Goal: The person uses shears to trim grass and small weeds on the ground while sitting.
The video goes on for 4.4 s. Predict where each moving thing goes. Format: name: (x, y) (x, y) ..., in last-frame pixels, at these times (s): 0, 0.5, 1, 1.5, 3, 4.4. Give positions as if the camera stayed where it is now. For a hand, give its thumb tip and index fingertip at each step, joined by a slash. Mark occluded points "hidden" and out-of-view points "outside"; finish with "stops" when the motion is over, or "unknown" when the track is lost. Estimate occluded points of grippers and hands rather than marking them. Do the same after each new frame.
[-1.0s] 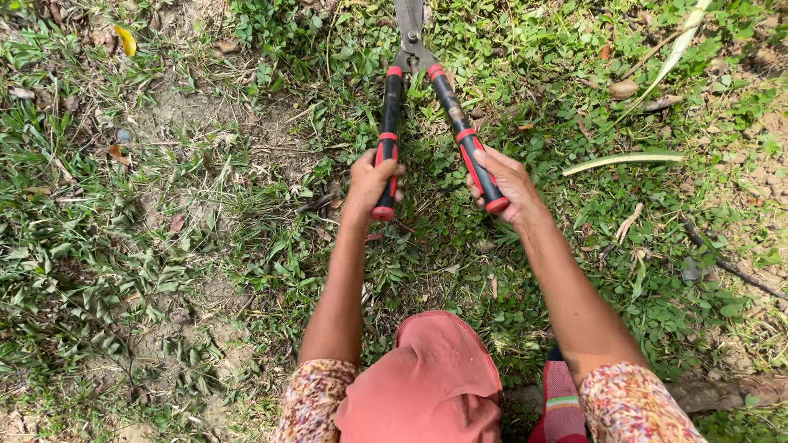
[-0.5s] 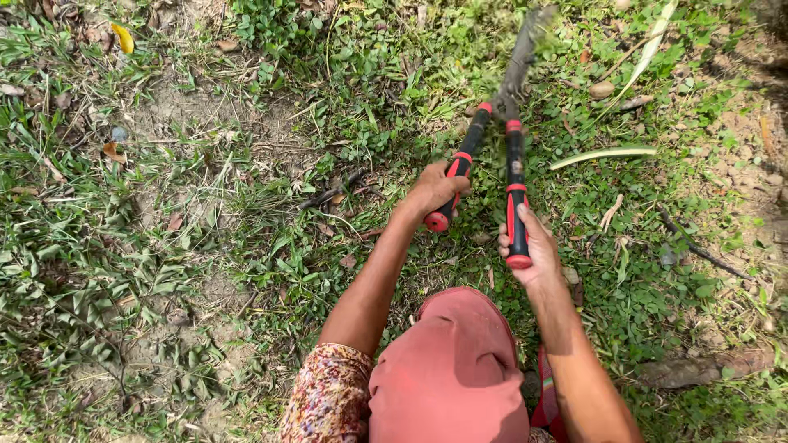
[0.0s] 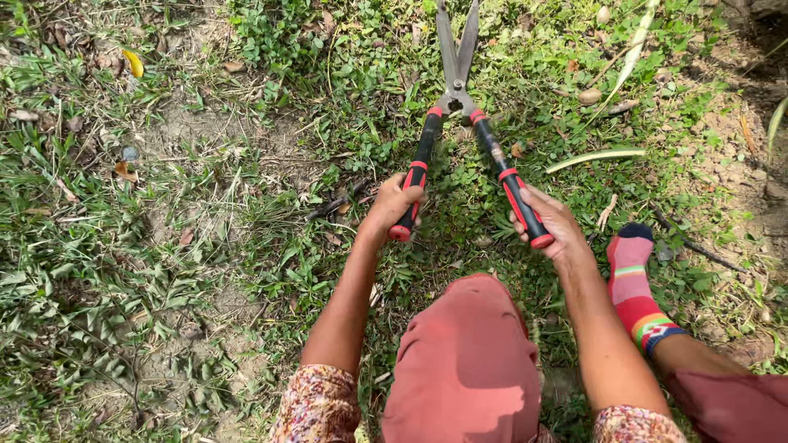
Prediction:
hedge shears with red and black handles: (456, 128) (461, 106) (479, 80) (487, 55) (514, 79) (522, 49)
left hand: (423, 195)/(417, 188) (421, 175)/(418, 170) (430, 153)/(427, 147) (470, 129)/(465, 122) (493, 152)/(485, 146) (501, 114)/(494, 110)
right hand: (523, 191)/(514, 185) (531, 169)/(519, 164) (552, 142)/(537, 139) (526, 120)/(519, 116) (539, 153)/(532, 147) (568, 110)/(559, 106)

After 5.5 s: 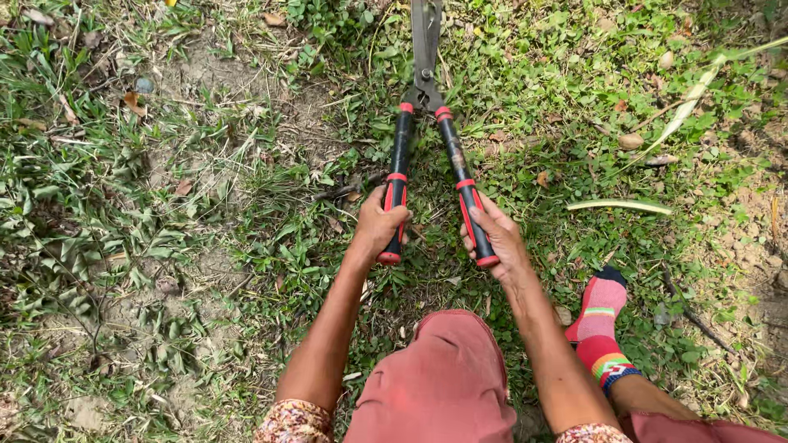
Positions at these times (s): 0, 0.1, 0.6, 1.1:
hedge shears with red and black handles: (426, 124) (424, 128) (389, 117) (416, 169)
left hand: (407, 208)/(400, 189) (390, 218)/(387, 198) (383, 212)/(371, 187) (388, 280)/(377, 234)
right hand: (475, 209)/(473, 188) (486, 217)/(481, 195) (470, 198)/(463, 178) (499, 263)/(495, 235)

